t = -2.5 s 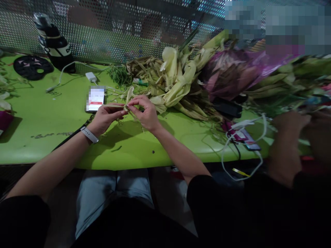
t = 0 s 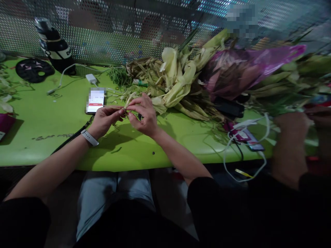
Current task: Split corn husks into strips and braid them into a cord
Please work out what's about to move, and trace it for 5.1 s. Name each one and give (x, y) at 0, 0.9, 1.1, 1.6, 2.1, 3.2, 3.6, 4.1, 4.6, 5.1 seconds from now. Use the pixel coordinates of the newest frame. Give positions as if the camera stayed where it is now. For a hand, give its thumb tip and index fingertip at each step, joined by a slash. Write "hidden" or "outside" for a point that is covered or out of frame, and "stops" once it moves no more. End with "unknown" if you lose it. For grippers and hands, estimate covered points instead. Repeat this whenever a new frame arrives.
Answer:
braided corn husk strips: (125, 109) (125, 116) (123, 119) (123, 119) (122, 120) (123, 115) (125, 117) (126, 117) (127, 115) (125, 118)
left hand: (125, 112)/(125, 110) (128, 119)/(126, 119) (126, 118)/(124, 119) (125, 119)/(126, 117) (124, 121)/(127, 113) (128, 121)/(125, 121) (127, 123)/(125, 123) (128, 122)/(126, 105) (126, 121)/(128, 115) (125, 122)/(125, 118)
right hand: (128, 114)/(124, 112) (123, 113)/(130, 121) (124, 118)/(127, 118) (129, 120)/(124, 120) (127, 121)/(122, 123) (129, 119)/(125, 117) (129, 121)/(128, 123) (128, 115)/(128, 117) (127, 116)/(127, 118) (127, 119)/(125, 120)

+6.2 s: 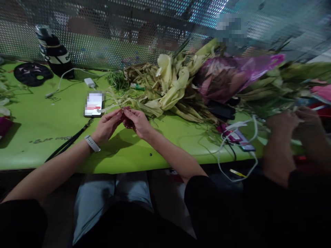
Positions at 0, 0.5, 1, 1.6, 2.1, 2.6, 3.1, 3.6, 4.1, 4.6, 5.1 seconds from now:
braided corn husk strips: (123, 109) (120, 110) (118, 116) (125, 112) (124, 110) (120, 106) (121, 111) (122, 112) (119, 106) (107, 100) (106, 100)
left hand: (123, 114)/(125, 110) (120, 113)/(122, 113) (118, 111)/(118, 113) (127, 117)/(122, 121) (128, 117)/(126, 119) (122, 112)/(120, 113) (122, 119)/(123, 120) (121, 118)/(120, 121) (118, 111)/(118, 114) (108, 104)/(109, 107) (108, 102)/(108, 105)
right hand: (122, 108)/(124, 116) (119, 112)/(120, 117) (131, 107)/(134, 115) (122, 112)/(128, 116) (122, 107)/(128, 113) (140, 99)/(141, 100) (126, 117)/(118, 113) (125, 114)/(120, 113) (134, 102)/(131, 101) (126, 87)/(126, 87) (125, 78)/(127, 79)

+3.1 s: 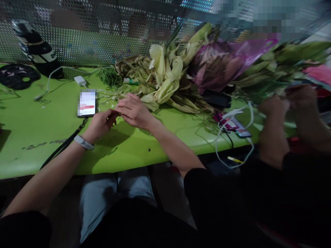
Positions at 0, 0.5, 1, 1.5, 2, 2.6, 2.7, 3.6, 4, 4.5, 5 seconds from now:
braided corn husk strips: (115, 109) (116, 110) (112, 104) (100, 99) (98, 99) (96, 97) (95, 97) (91, 94) (92, 93) (93, 95) (87, 93)
left hand: (116, 117)/(118, 118) (115, 116)/(115, 119) (112, 110)/(112, 113) (101, 102)/(102, 105) (100, 101)/(101, 104) (97, 99)/(97, 102) (96, 99)/(97, 102) (94, 96)/(95, 100) (93, 96)/(94, 101) (94, 98)/(95, 100) (89, 96)/(91, 98)
right hand: (121, 115)/(113, 111) (120, 112)/(115, 111) (128, 98)/(125, 97) (119, 83)/(118, 84) (116, 74)/(119, 75) (138, 71)/(137, 72) (134, 71)/(133, 72) (133, 70)/(132, 71) (116, 88)/(119, 88) (140, 44)/(143, 51) (122, 84)/(121, 84)

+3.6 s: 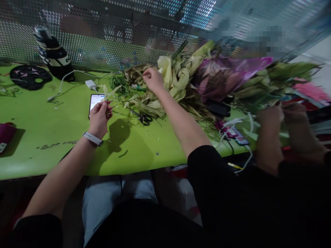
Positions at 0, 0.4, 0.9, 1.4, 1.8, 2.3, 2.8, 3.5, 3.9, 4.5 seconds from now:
braided corn husk strips: (107, 98) (107, 97) (107, 98) (103, 97) (104, 97) (107, 99) (118, 105) (124, 105) (127, 108) (128, 109)
thin green husk strand: hidden hidden hidden (130, 88) (130, 74) (131, 86) (125, 107) (126, 108) hidden hidden
left hand: (109, 99)/(109, 104) (108, 99)/(108, 104) (108, 101)/(109, 104) (104, 100)/(106, 101) (105, 100)/(107, 102) (109, 101)/(109, 104) (120, 108)/(119, 108) (125, 109)/(123, 113) (128, 112)/(126, 116) (129, 113)/(126, 119)
right hand: (143, 77)/(142, 77) (125, 93)/(128, 93) (155, 55)/(157, 62) (133, 90)/(132, 90) (131, 74)/(132, 76) (132, 87)/(135, 88) (125, 105)/(129, 105) (126, 109)/(127, 105) (125, 112)/(130, 109) (126, 114)/(130, 110)

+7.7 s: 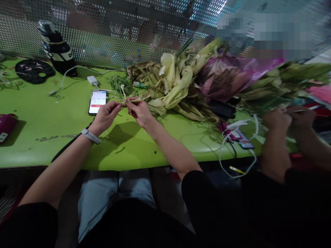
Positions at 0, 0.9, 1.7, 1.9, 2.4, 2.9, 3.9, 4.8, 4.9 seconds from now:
braided corn husk strips: (125, 103) (121, 102) (122, 106) (122, 106) (124, 109) stops
left hand: (123, 106)/(123, 109) (118, 106)/(118, 107) (120, 110)/(120, 113) (120, 111)/(121, 113) stops
right hand: (122, 100)/(126, 102) (130, 95)/(134, 103) (123, 109)/(118, 106) (123, 109)/(118, 107) (122, 110)/(122, 111) (122, 108)/(123, 111) (122, 111)/(120, 109) stops

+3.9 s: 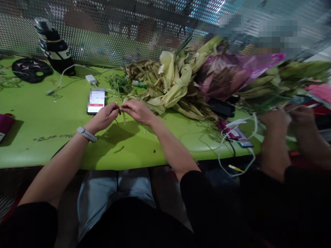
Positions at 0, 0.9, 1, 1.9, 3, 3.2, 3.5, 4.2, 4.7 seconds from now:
braided corn husk strips: (122, 110) (123, 110) (123, 110) (121, 102) (117, 101) (115, 101) (124, 106) (128, 109) (111, 100)
left hand: (118, 111)/(118, 114) (121, 112)/(120, 115) (120, 112)/(119, 115) (121, 108)/(121, 111) (115, 103)/(115, 106) (111, 102)/(113, 104) (120, 108)/(120, 111) (125, 112)/(125, 117) (109, 102)/(110, 105)
right hand: (121, 111)/(119, 108) (123, 111)/(120, 110) (122, 111)/(120, 110) (121, 103)/(121, 101) (129, 108)/(131, 108) (129, 110)/(131, 111) (133, 102)/(135, 104) (124, 109)/(128, 110) (119, 115)/(117, 117)

